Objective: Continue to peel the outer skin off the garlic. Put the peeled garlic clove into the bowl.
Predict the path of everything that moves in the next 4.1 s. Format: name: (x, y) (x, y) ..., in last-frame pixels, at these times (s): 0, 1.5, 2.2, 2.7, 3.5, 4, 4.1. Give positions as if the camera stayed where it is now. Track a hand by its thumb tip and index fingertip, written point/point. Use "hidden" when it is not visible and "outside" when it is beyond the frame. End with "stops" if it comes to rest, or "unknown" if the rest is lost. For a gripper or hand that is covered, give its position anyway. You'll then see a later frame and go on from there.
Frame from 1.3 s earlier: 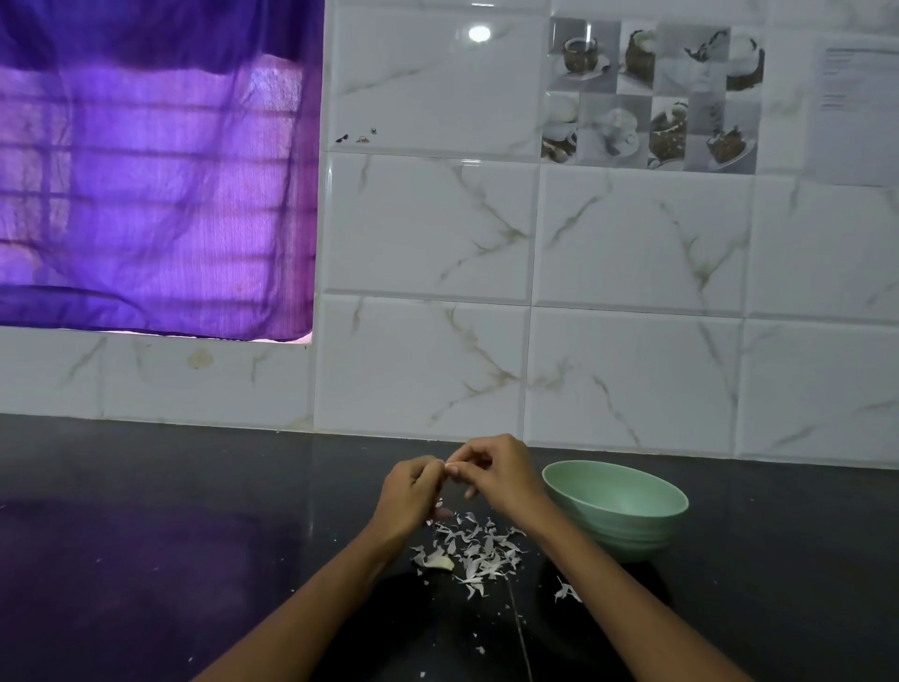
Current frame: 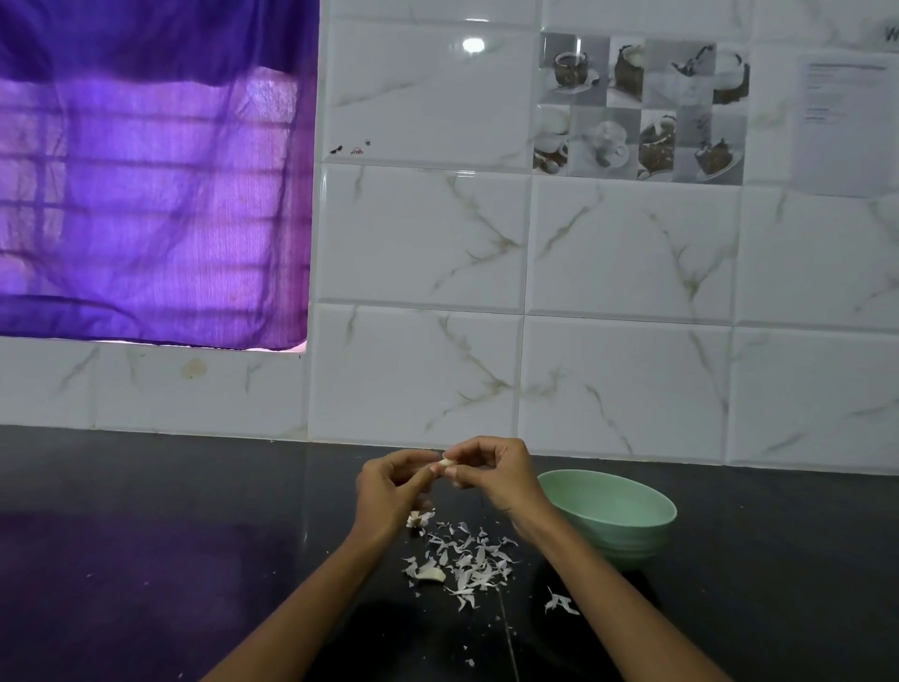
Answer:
garlic clove with papery skin: (430, 574) (430, 574) (430, 574) hidden hidden (461, 516) (478, 501)
left hand: (440, 468)/(442, 459) (434, 479)/(444, 475) (571, 501)/(563, 506) (550, 505)/(533, 526) (443, 559)/(444, 559) (458, 522)/(454, 530) (442, 516)/(437, 521)
right hand: (444, 474)/(445, 460) (457, 461)/(457, 447) (586, 453)/(584, 458) (576, 452)/(590, 479) (481, 546)/(455, 533) (463, 508)/(465, 510) (475, 501)/(472, 497)

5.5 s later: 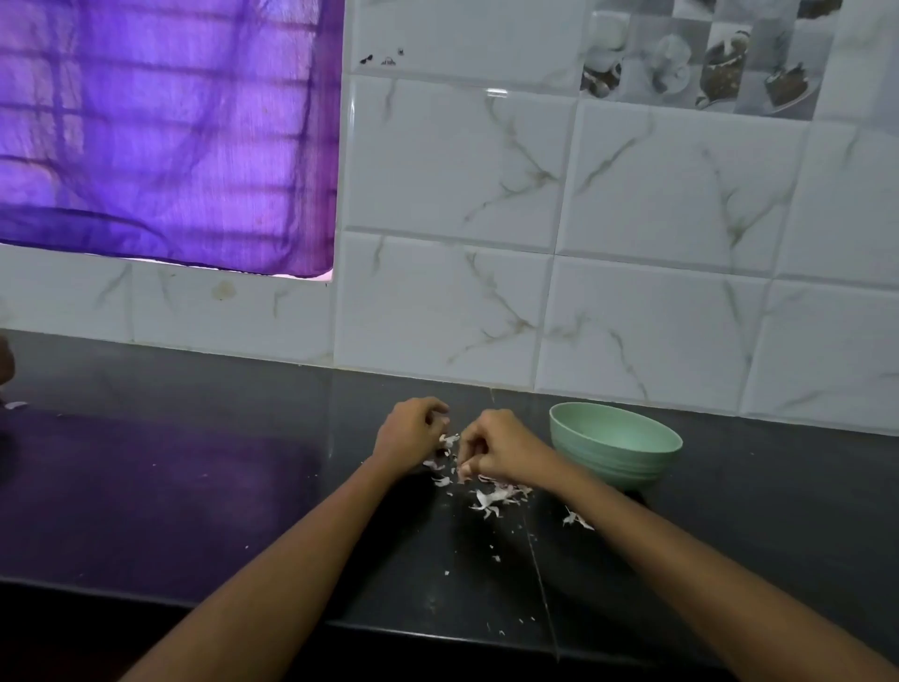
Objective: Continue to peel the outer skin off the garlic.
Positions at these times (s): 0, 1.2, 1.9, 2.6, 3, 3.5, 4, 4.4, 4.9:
garlic clove with papery skin: hidden (465, 401) (427, 400) (461, 417) (465, 416) (460, 417) (448, 407) (456, 410) (468, 416)
left hand: (443, 417)/(448, 412) (464, 398)/(474, 404) (427, 390)/(442, 392) (461, 417)/(457, 407) (470, 426)/(459, 419) (462, 428)/(462, 421) (453, 415)/(452, 414) (458, 413)/(466, 417) (465, 420)/(481, 422)
right hand: (464, 477)/(460, 473) (464, 394)/(469, 396) (457, 413)/(459, 418) (458, 415)/(459, 418) (461, 410)/(466, 420) (466, 419)/(465, 421) (479, 412)/(473, 410) (485, 411)/(462, 402) (471, 415)/(466, 413)

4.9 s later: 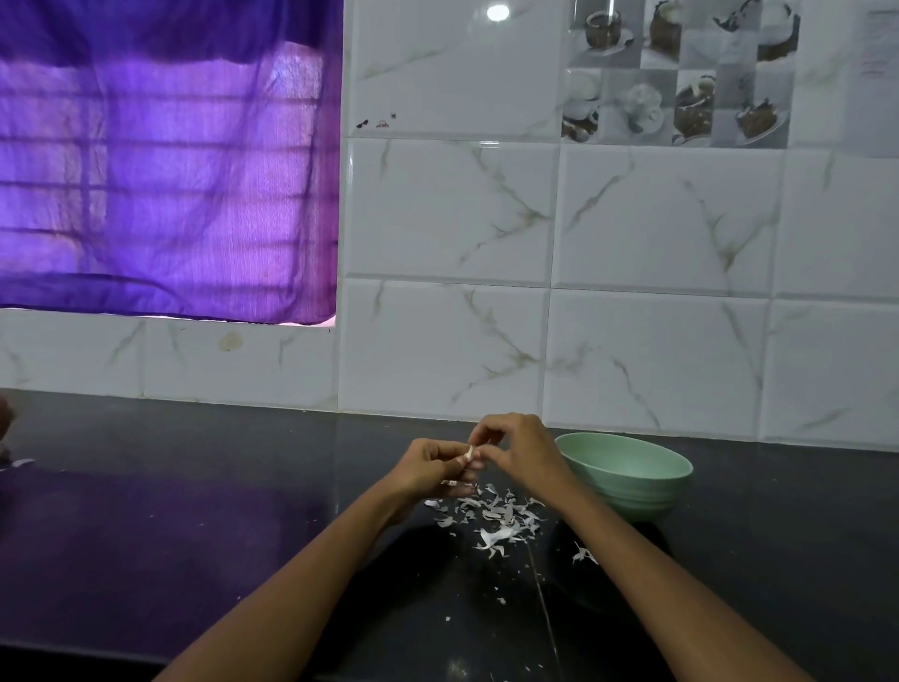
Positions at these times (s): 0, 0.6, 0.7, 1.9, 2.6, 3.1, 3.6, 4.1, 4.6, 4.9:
garlic clove with papery skin: (469, 454) (466, 453) (465, 453) (459, 443) (458, 436) (462, 446) (465, 446) (460, 436) (452, 435) (470, 450)
left hand: (468, 459)/(484, 460) (460, 465)/(478, 466) (457, 466)/(476, 466) (458, 453)/(474, 452) (462, 439)/(468, 448) (466, 449)/(472, 455) (468, 452)/(472, 457) (461, 437)/(465, 445) (456, 432)/(465, 435) (471, 452)/(473, 460)
right hand: (474, 453)/(468, 451) (475, 447)/(471, 448) (472, 448)/(470, 449) (460, 453)/(459, 451) (463, 440)/(456, 427) (465, 443)/(467, 442) (466, 442)/(471, 443) (465, 442)/(468, 445) (484, 426)/(473, 417) (470, 442)/(469, 446)

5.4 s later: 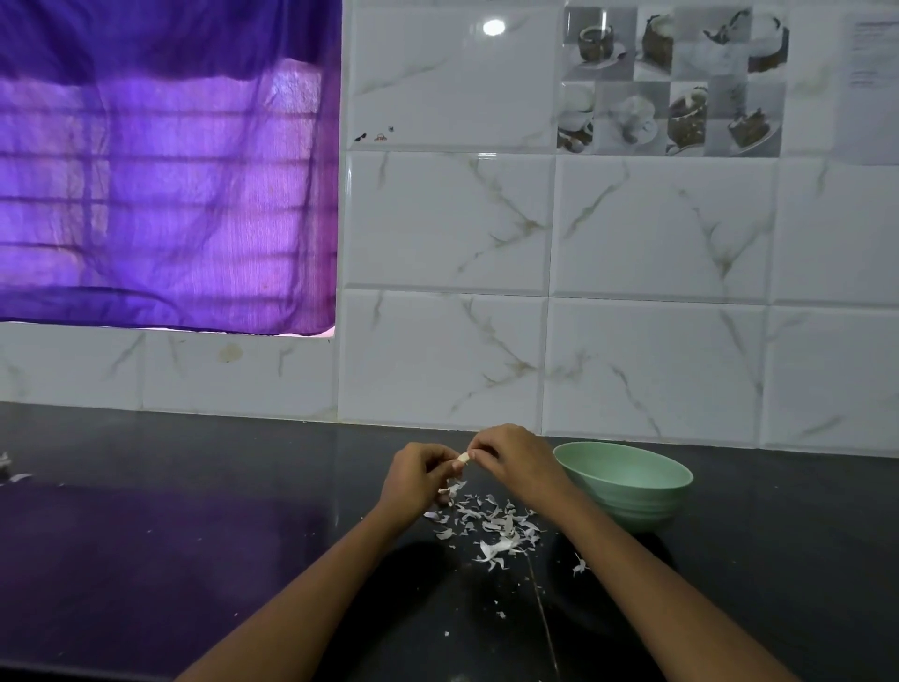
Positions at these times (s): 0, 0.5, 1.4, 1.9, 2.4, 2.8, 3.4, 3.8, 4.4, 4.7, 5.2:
garlic clove with papery skin: (464, 457) (461, 459) (470, 452) (447, 436) (463, 445) (474, 456) (482, 464) (464, 451) (464, 454) (468, 454) (458, 441)
left hand: (458, 461)/(464, 471) (461, 460)/(470, 468) (468, 457)/(486, 465) (452, 431)/(467, 439) (464, 441)/(477, 452) (471, 454)/(487, 457) (476, 463)/(490, 466) (463, 453)/(477, 465) (465, 452)/(471, 455) (476, 454)/(479, 451) (462, 444)/(472, 444)
right hand: (470, 447)/(467, 453) (465, 443)/(472, 448) (475, 453)/(470, 448) (466, 480)/(466, 477) (477, 446)/(460, 428) (479, 453)/(474, 450) (482, 460)/(482, 460) (473, 476)/(471, 472) (459, 468)/(458, 445) (470, 453)/(466, 452) (461, 452)/(469, 468)

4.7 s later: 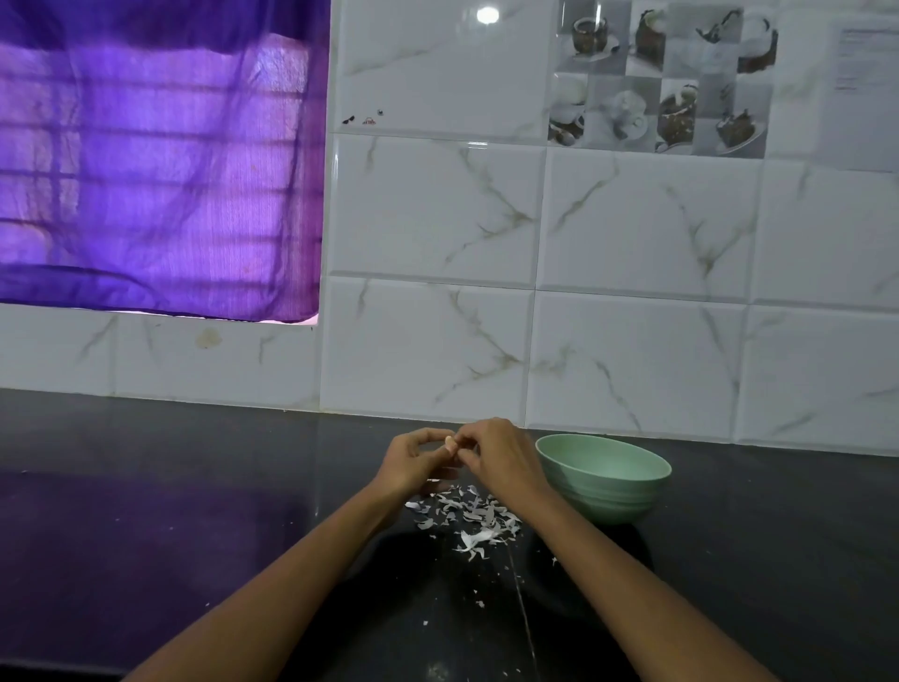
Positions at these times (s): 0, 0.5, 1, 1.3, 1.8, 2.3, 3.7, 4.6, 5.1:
garlic clove with papery skin: (451, 444) (441, 431) (438, 427) (440, 441) (456, 459) (455, 455) (445, 432) stops
left hand: (459, 444)/(462, 441) (445, 434)/(455, 434) (426, 432)/(447, 436) (450, 453)/(446, 442) (461, 473)/(458, 457) (461, 464)/(457, 453) (449, 436)/(452, 436) stops
right hand: (452, 444)/(448, 442) (444, 442)/(452, 459) (459, 480)/(461, 497) (463, 444)/(465, 445) (475, 428)/(495, 462) (488, 434)/(501, 449) (448, 430)/(445, 408) (450, 436)/(453, 403) (450, 435)/(458, 419)

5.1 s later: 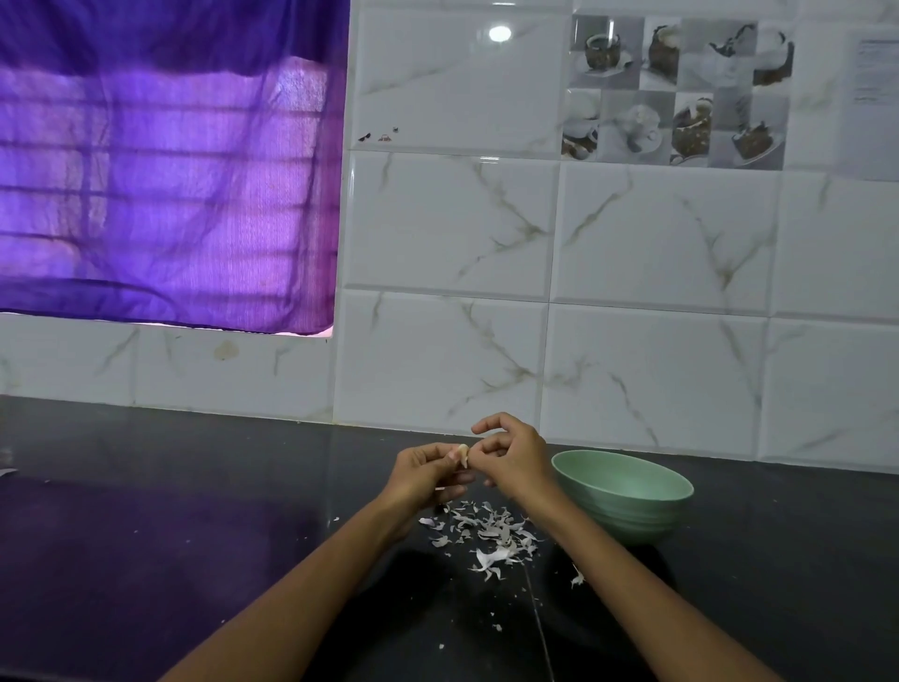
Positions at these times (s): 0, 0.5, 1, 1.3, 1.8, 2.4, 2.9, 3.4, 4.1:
garlic clove with papery skin: (462, 454) (441, 443) (460, 451) (464, 455) (449, 446) (468, 455) (468, 459) (466, 452) (458, 458)
left hand: (462, 452)/(473, 456) (438, 436)/(451, 442) (464, 448)/(470, 453) (467, 451)/(474, 454) (448, 443)/(457, 445) (474, 461)/(472, 455) (472, 459)/(475, 455) (456, 449)/(469, 453) (449, 451)/(463, 463)
right hand: (465, 451)/(473, 435) (467, 449)/(472, 449) (462, 457)/(463, 459) (474, 459)/(470, 463) (479, 455)/(472, 448) (471, 445)/(470, 454) (466, 447)/(478, 444) (475, 451)/(460, 440) (463, 448)/(461, 446)

